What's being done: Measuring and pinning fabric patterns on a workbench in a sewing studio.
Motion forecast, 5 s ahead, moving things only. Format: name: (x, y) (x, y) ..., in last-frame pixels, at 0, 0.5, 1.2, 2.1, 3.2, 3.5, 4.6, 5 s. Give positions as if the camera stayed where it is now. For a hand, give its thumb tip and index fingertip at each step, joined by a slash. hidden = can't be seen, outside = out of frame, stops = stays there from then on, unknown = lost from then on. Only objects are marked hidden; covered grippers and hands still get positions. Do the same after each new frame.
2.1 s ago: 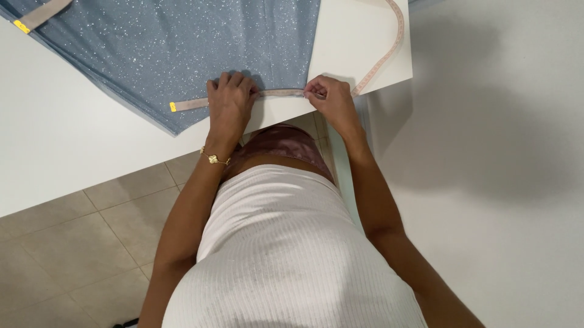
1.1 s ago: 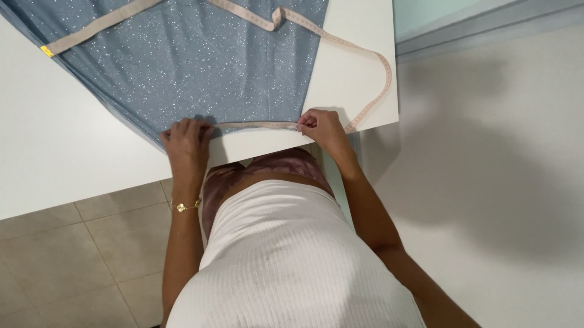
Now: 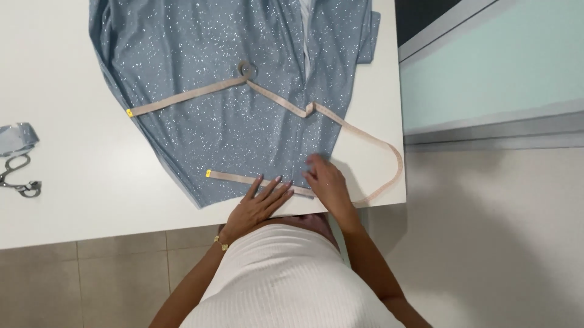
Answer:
right hand: (303, 177)/(306, 167) (262, 150)/(256, 132) (268, 149)/(262, 144) (268, 149)/(259, 138) (268, 151)/(264, 148) (268, 155)/(265, 153) (270, 155)/(265, 148) (271, 154)/(261, 145)

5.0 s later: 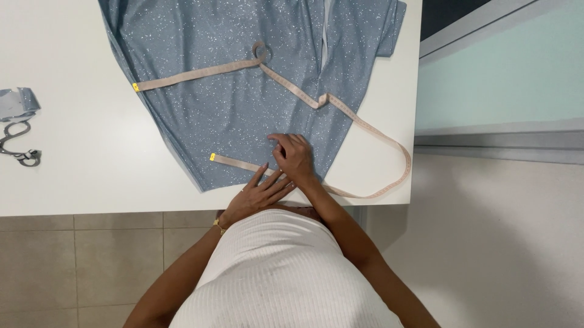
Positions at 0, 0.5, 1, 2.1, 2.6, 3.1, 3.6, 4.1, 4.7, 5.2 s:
left hand: (286, 206)/(294, 185) (282, 190)/(294, 189) (280, 197)/(290, 186) (281, 203)/(291, 185) stops
right hand: (279, 144)/(269, 134) (278, 145)/(265, 128) (276, 146)/(262, 127) (278, 143)/(264, 125) (277, 142)/(267, 116) (278, 142)/(266, 121) (278, 142)/(269, 118) (278, 140)/(271, 119) (277, 140)/(269, 122) (278, 139)/(273, 118)

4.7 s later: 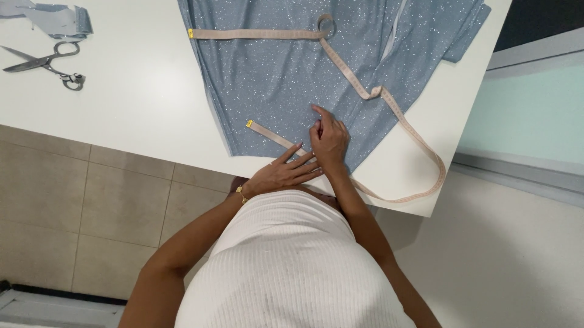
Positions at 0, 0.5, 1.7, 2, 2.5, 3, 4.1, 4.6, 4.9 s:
left hand: (306, 189)/(321, 172) (306, 187)/(322, 172) (306, 186)/(322, 171) (307, 189)/(324, 170) (304, 176)/(329, 168) (299, 178)/(327, 170) (268, 166)/(274, 148) stops
right hand: (319, 123)/(317, 103) (320, 122)/(322, 100) (317, 121)/(314, 105) (325, 121)/(320, 107) (360, 164)/(363, 157) (345, 178)/(352, 173) (342, 180)/(348, 177) (341, 181)/(345, 176) (333, 178)/(337, 174)

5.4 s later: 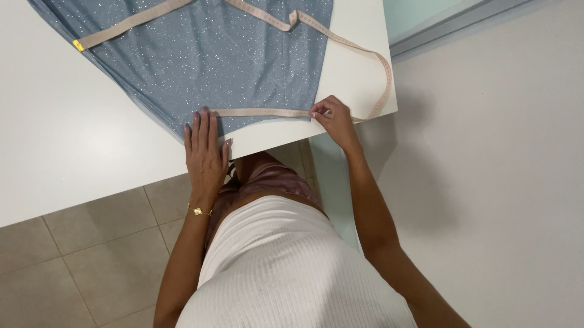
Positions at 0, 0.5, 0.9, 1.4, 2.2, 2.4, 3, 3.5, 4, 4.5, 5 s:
beige measuring tape with yellow tips: (317, 26) (318, 25) (319, 25) (318, 23) (320, 25) (321, 25) (328, 27) (329, 25) (329, 26) (324, 23) (323, 21)
left hand: (231, 138)/(216, 115) (217, 115)/(217, 102) (223, 105)/(218, 101) (218, 115)/(218, 114) (219, 131)/(219, 123) (242, 120)/(244, 111) (298, 117)/(298, 113) (294, 115)/(293, 112) (286, 116)/(288, 115) (282, 115)/(284, 114) (265, 117)/(264, 116)
right hand: (310, 115)/(311, 112) (315, 116)/(316, 114) (312, 117)/(314, 114) (311, 116)/(315, 115) (312, 116)/(316, 115) (312, 116)/(317, 115) (316, 117)/(319, 117) (316, 116)/(318, 116) (316, 117)/(318, 116) (294, 115)/(297, 113) (294, 115)/(296, 113)

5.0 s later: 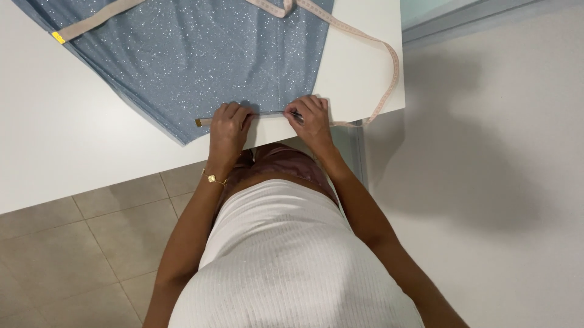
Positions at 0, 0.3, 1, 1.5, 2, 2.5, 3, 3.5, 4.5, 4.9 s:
beige measuring tape with yellow tips: (318, 11) (317, 12) (308, 9) (306, 12) (302, 10) (298, 13) (301, 11) (302, 9) (304, 15) (302, 16)
left hand: (253, 115)/(252, 115) (252, 116)/(252, 116) (209, 130)/(208, 130) (196, 137)/(194, 137) (197, 138)/(195, 136) (201, 155)/(194, 136) (179, 139)/(161, 118) (122, 91)/(98, 69) unknown
right hand: (285, 113)/(287, 112) (272, 118)/(274, 111) (260, 114)/(261, 113) (258, 114)/(260, 114) (217, 137)/(213, 128) (202, 133)/(201, 131) stops

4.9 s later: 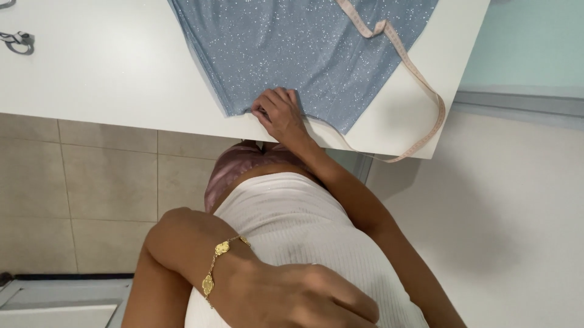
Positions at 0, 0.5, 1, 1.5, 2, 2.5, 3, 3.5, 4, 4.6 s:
beige measuring tape with yellow tips: (396, 42) (397, 40) (397, 38) (398, 35) (394, 39) (389, 23) outside outside outside outside
blue glittery fabric: (297, 47) (297, 47) (297, 47) (297, 47) (297, 47) (297, 47) (297, 47) (297, 47) (297, 47) outside
left hand: outside outside outside (369, 319)/(375, 317) (188, 158)/(186, 139) (203, 129)/(191, 93) (161, 80)/(76, 1) outside outside outside
right hand: (254, 110)/(255, 108) (253, 109)/(254, 107) (253, 108)/(254, 107) (254, 107)/(255, 106) (409, 72)/(425, 55) (423, 67)/(428, 68) (94, 168)/(102, 136) outside (219, 8)/outside (362, 4)/outside

